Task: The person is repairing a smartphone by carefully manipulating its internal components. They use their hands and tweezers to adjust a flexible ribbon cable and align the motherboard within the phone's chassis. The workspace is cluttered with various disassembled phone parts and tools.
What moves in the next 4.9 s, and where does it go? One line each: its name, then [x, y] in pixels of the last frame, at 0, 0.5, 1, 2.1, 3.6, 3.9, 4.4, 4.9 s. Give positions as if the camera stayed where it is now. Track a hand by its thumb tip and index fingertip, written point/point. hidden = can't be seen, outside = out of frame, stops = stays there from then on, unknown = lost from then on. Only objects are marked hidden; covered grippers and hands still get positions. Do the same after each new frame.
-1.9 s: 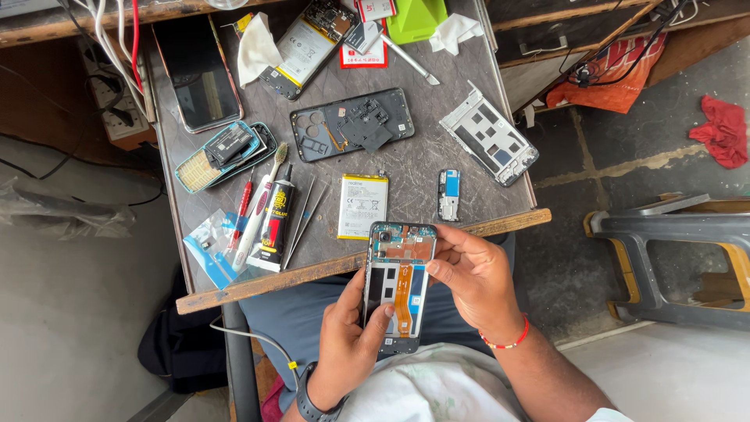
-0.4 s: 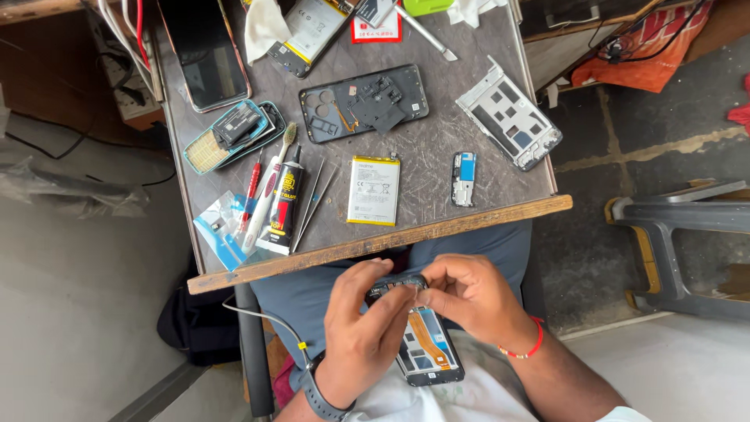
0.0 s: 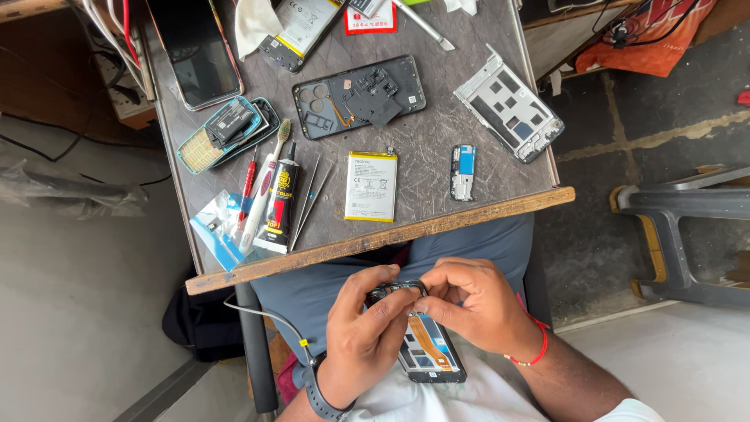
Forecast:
right hand: [421, 306]/[423, 298] [424, 305]/[426, 302] [425, 313]/[435, 313] [419, 316]/[421, 304] [426, 314]/[426, 313] [426, 312]/[426, 310] [426, 311]/[422, 305] [441, 303]/[427, 290]

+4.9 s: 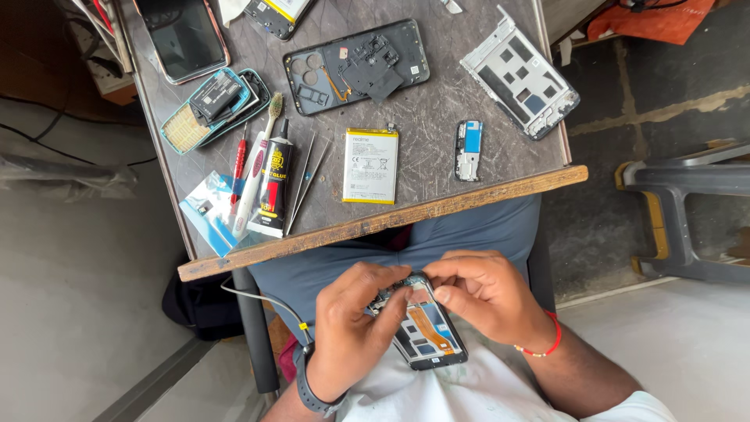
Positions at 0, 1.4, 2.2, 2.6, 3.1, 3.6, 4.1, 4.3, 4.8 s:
opened smartphone chassis with motherboard and orange ribbon cable: [416, 321] [393, 239] [406, 248] [407, 255] [412, 260] [417, 263] [418, 266] stops
left hand: [403, 293]/[401, 271] [376, 287]/[359, 244] [388, 294]/[377, 252] [391, 299]/[384, 255] [393, 302]/[386, 257] [397, 305]/[388, 259] [397, 307]/[391, 260] [399, 309]/[393, 264] [404, 311]/[397, 266]
right hand: [442, 290]/[427, 277] [434, 283]/[420, 266] [437, 280]/[422, 257] [440, 271]/[431, 223] [448, 261]/[433, 227] [455, 248]/[443, 220] [459, 242]/[444, 228] [462, 241]/[447, 231] [466, 237]/[457, 238]

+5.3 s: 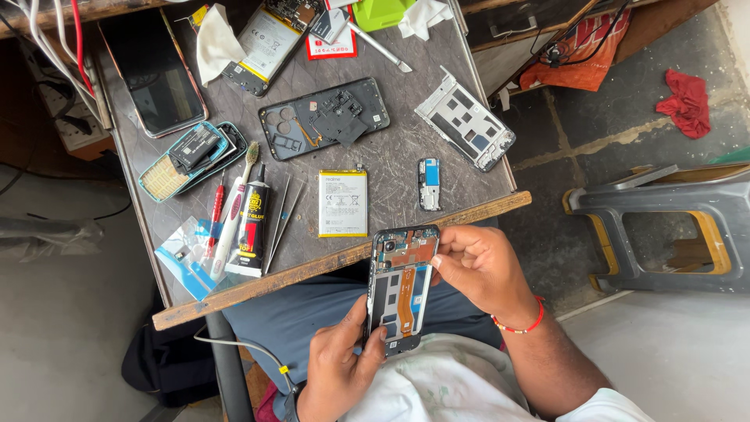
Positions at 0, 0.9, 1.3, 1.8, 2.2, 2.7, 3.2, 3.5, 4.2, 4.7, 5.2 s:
opened smartphone chassis with motherboard and orange ribbon cable: [400, 290] [405, 296] [407, 298] [404, 299] [405, 298] [409, 300] [411, 310] [410, 312] [385, 295] [392, 313] [396, 257]
left hand: [383, 329]/[376, 289] [387, 336]/[382, 301] [386, 335]/[384, 298] [379, 331]/[380, 292] [380, 331]/[381, 292] [383, 333]/[382, 293] [383, 339]/[388, 298] [383, 337]/[385, 300] [371, 325]/[369, 293] [331, 317]/[322, 271] [339, 306]/[334, 285]
right hand: [437, 260]/[421, 252] [444, 262]/[425, 244] [450, 267]/[436, 261] [454, 279]/[430, 249] [451, 273]/[432, 248] [460, 267]/[435, 249] [464, 283]/[440, 264] [465, 291]/[442, 268] [434, 311]/[409, 279] [419, 322]/[392, 299] [476, 235]/[450, 184]

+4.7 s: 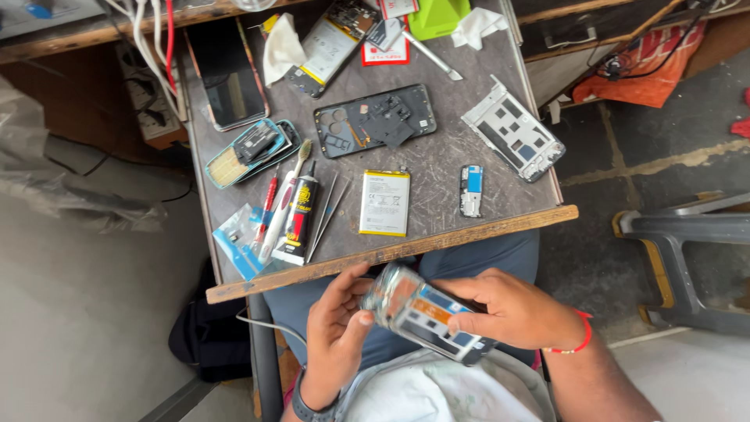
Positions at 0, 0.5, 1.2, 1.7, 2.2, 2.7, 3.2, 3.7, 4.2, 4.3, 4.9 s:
opened smartphone chassis with motherboard and orange ribbon cable: [428, 315] [437, 261] [447, 289] [447, 291] [445, 289] [447, 284] [446, 279] [445, 276] stops
left hand: [370, 310]/[364, 267] [376, 303]/[373, 282] [409, 281]/[411, 281] [411, 287]/[412, 285] [407, 293]/[412, 287] [411, 305]/[414, 299] [414, 311]/[414, 300] [413, 313]/[415, 293] [412, 314]/[416, 289] stops
right hand: [454, 327]/[429, 302] [523, 247]/[499, 194] [451, 274]/[441, 267] [450, 275]/[443, 265] [451, 273]/[441, 264] [454, 267]/[440, 257] [454, 259]/[441, 253] [456, 256]/[441, 248] [454, 255]/[441, 249] [456, 255]/[442, 247] [459, 255]/[448, 244]

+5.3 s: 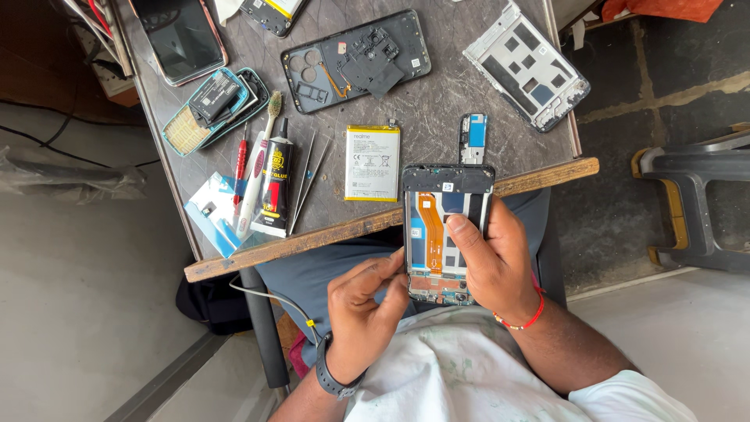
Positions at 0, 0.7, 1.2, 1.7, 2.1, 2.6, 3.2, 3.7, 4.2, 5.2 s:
opened smartphone chassis with motherboard and orange ribbon cable: [445, 236] [444, 237] [442, 241] [443, 241] [439, 243] [430, 248] [443, 238] [445, 237] [447, 238] [434, 258]
left hand: [401, 276]/[403, 252] [402, 274]/[403, 247] [401, 275]/[402, 250] [401, 282]/[403, 253] [401, 282]/[401, 256] [396, 279]/[395, 258] [399, 286]/[401, 253] [401, 293]/[404, 259] [396, 279]/[403, 264] [396, 287]/[397, 274]
right hand: [457, 219]/[445, 206] [455, 224]/[446, 214] [451, 226]/[443, 214] [455, 227]/[445, 214] [450, 231]/[441, 220] [440, 239]/[435, 231] [455, 223]/[444, 213] [456, 221]/[445, 208] [457, 224]/[448, 212] [444, 253]/[439, 244]

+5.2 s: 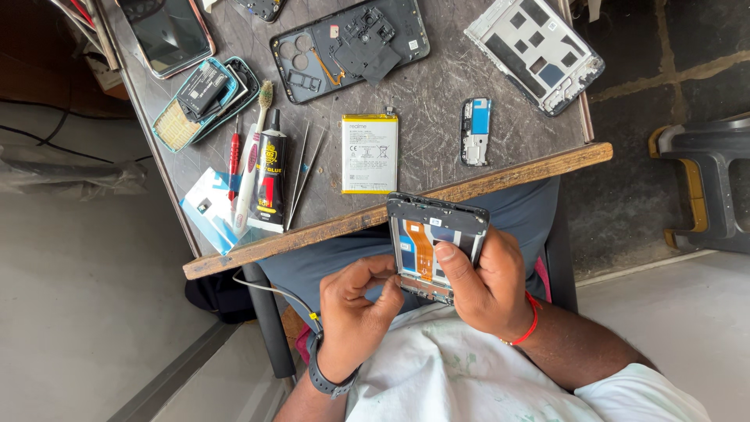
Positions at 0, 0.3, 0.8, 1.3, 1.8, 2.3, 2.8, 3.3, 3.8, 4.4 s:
opened smartphone chassis with motherboard and orange ribbon cable: [434, 250] [442, 247] [448, 248] [443, 250] [439, 247] [447, 236] [461, 227] [489, 298] [408, 313] [397, 297]
left hand: [395, 278]/[396, 265] [392, 282]/[395, 264] [396, 284]/[399, 268] [396, 281]/[395, 266] [392, 280]/[393, 263] [387, 282]/[395, 261] [391, 280]/[397, 262] [375, 292]/[373, 268] [375, 273]/[378, 261] [372, 267]/[374, 237]
right hand: [444, 246]/[438, 236] [451, 242]/[446, 231] [458, 240]/[452, 227] [453, 246]/[448, 235] [449, 243]/[443, 230] [461, 228]/[452, 215] [478, 222]/[470, 210] [525, 302]/[480, 234] [459, 262]/[436, 249] [435, 261]/[420, 256]

